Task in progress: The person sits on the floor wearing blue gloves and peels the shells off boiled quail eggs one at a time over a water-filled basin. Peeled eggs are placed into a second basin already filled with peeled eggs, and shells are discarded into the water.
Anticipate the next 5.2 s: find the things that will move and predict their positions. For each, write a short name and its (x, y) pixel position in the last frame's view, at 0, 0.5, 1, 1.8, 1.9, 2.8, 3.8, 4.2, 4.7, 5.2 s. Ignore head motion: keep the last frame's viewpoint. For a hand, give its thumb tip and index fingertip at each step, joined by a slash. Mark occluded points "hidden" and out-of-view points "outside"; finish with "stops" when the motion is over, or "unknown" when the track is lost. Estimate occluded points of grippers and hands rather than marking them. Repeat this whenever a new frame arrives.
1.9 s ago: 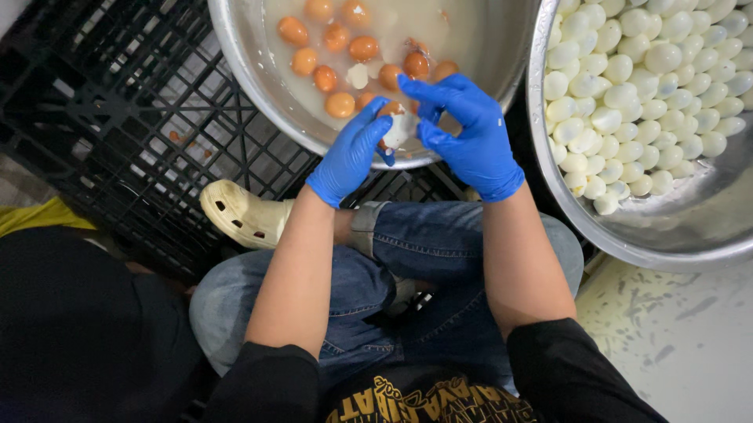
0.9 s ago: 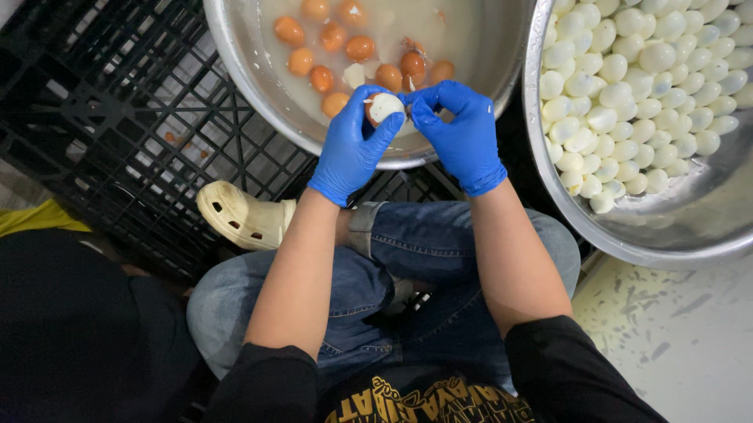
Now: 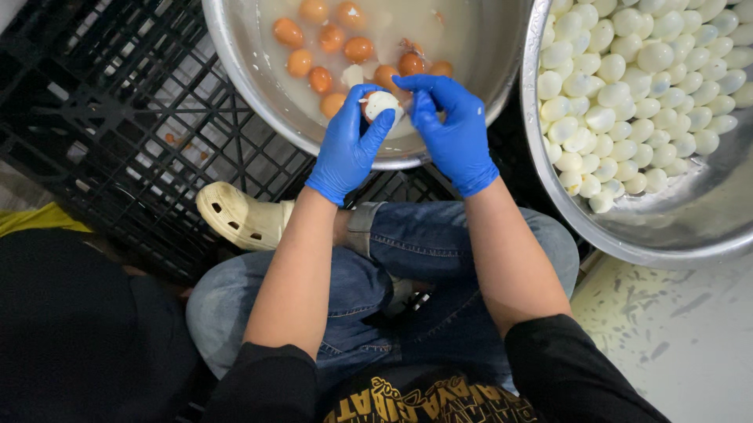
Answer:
left hand: (393, 114)/(383, 96) (389, 116)/(384, 100) (388, 116)/(386, 101) (393, 123)/(384, 102) (394, 125)/(387, 107) (388, 134)/(382, 101) (391, 130)/(382, 103) (385, 129)/(380, 91) (384, 122)/(375, 91) (363, 102)/(380, 78)
right hand: (415, 98)/(402, 84) (409, 95)/(404, 99) (408, 99)/(402, 110) (404, 119)/(401, 107) (403, 120)/(403, 111) (417, 96)/(408, 102) (409, 95)/(399, 105) (397, 100)/(397, 104) (405, 100)/(396, 104) (392, 120)/(389, 88)

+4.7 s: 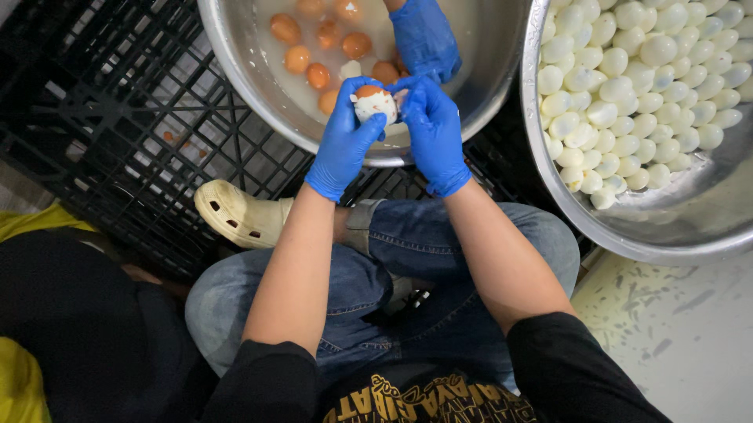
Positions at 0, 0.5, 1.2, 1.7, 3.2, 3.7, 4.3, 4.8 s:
boiled egg with torn white: (374, 106) (376, 95) (372, 103) (365, 105) (346, 115) (340, 99) (363, 84) (364, 89)
left hand: (383, 118)/(374, 88) (361, 98)/(378, 74) (358, 99)/(374, 84) (359, 104)/(366, 86) (340, 117)/(343, 99) (338, 98)/(333, 94) (368, 92)/(365, 80) (364, 80)/(365, 74)
right hand: (403, 96)/(395, 100) (390, 116)/(388, 84) (423, 82)/(408, 80) (399, 107)/(391, 83) (366, 109)/(362, 98) (354, 101)/(352, 93) (389, 93)/(393, 46) (406, 73)/(417, 44)

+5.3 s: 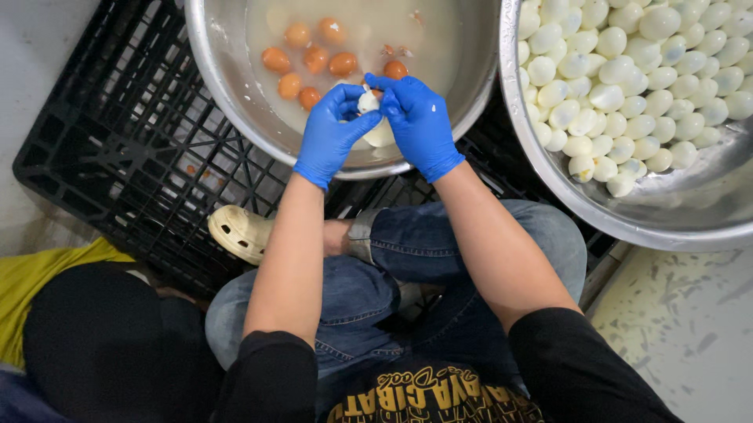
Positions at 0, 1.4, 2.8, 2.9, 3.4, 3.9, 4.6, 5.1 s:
boiled egg with torn white: (368, 103) (413, 86) (388, 16) (387, 15) (381, 9) (374, 105) (367, 95) (372, 102)
left hand: (376, 116)/(368, 94) (352, 86)/(347, 60) (337, 71)/(339, 51) (340, 69)/(338, 55) (341, 63)/(344, 56) (365, 82)/(369, 70) (374, 93)/(375, 77) (359, 82)/(376, 66)
right hand: (384, 98)/(376, 80) (428, 70)/(400, 66) (369, 11)/(372, 0) (364, 39)/(366, 18) (388, 5)/(384, 4) (388, 115)/(384, 107) (384, 107)/(381, 50) (368, 123)/(360, 74)

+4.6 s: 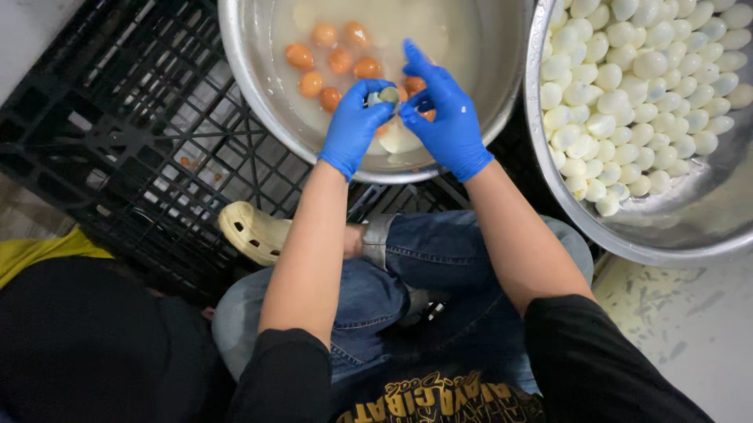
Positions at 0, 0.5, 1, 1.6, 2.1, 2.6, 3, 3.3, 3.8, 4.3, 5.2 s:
boiled egg with torn white: (387, 101) (392, 109) (609, 147) (619, 151) hidden hidden hidden hidden hidden hidden hidden
brown-shelled boiled egg: hidden hidden hidden hidden hidden hidden (388, 164) (405, 137) (399, 136) (389, 130) (383, 133)
left hand: (391, 100)/(392, 85) (381, 88)/(396, 75) (374, 129)/(354, 102) (368, 142)/(352, 116) (356, 134)/(340, 117) (387, 133)/(364, 112) (352, 164)/(341, 135) (365, 156)/(362, 122) (406, 156)/(392, 121) (401, 151)/(383, 116) (399, 148)/(382, 124)
right hand: (407, 115)/(411, 60) (387, 129)/(387, 81) (602, 145)/(601, 134) (600, 157)/(622, 125) (625, 217)/(615, 205) (381, 157)/(387, 100) (392, 165)/(392, 128) (401, 147)/(399, 121) (423, 121)/(388, 135) (406, 124)/(393, 123) (405, 125)/(391, 126)

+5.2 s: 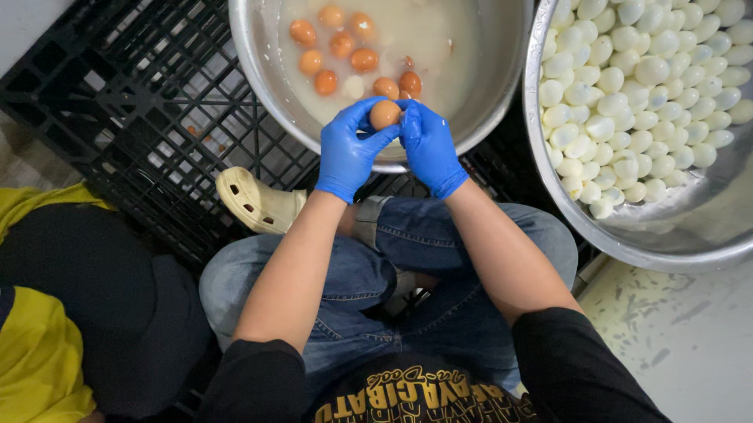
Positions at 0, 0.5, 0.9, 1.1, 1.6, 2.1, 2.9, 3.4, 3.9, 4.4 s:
left hand: (398, 129)/(384, 106) (388, 117)/(384, 87) (393, 124)/(387, 95) (392, 121)/(380, 100) (392, 126)/(381, 103) (392, 126)/(381, 96) (398, 130)/(377, 103) (391, 123)/(388, 89) (386, 119)/(384, 98) (380, 116)/(387, 92)
right hand: (407, 109)/(393, 110) (407, 116)/(396, 100) (412, 103)/(400, 109) (403, 108)/(398, 101) (415, 96)/(403, 100) (404, 108)/(394, 103) (410, 100)/(395, 106) (405, 103)/(401, 110) (407, 107)/(402, 102) (424, 90)/(410, 83)

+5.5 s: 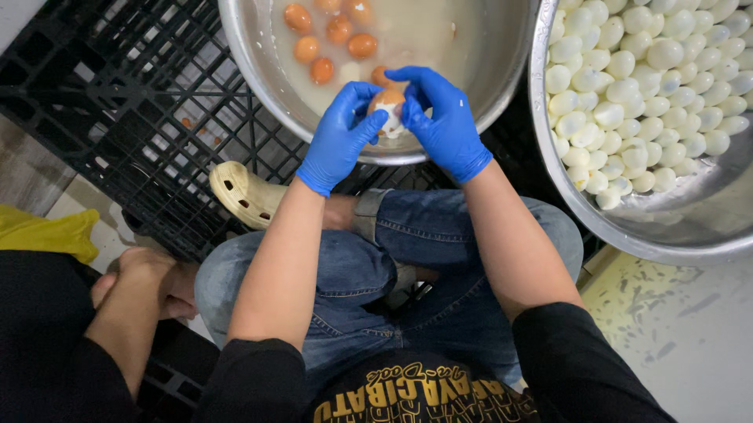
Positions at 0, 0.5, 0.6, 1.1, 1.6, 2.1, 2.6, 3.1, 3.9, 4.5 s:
brown-shelled boiled egg: (388, 110) (391, 111) (387, 109) (392, 104) (393, 100) (395, 105) (392, 104) (364, 112) (369, 102) (370, 104)
left hand: (383, 114)/(380, 95) (381, 110)/(388, 99) (377, 107)/(386, 95) (393, 115)/(382, 91) (384, 109)/(386, 86) (384, 112)/(386, 86) (376, 105)/(386, 88) (371, 106)/(360, 105) (371, 100)/(363, 91) (376, 105)/(366, 97)
right hand: (403, 108)/(398, 82) (418, 78)/(404, 77) (420, 81)/(410, 76) (414, 87)/(398, 96) (408, 85)/(400, 86) (422, 87)/(406, 87) (419, 83)/(406, 78) (380, 105)/(367, 107) (388, 113)/(385, 86) (380, 117)/(389, 104)

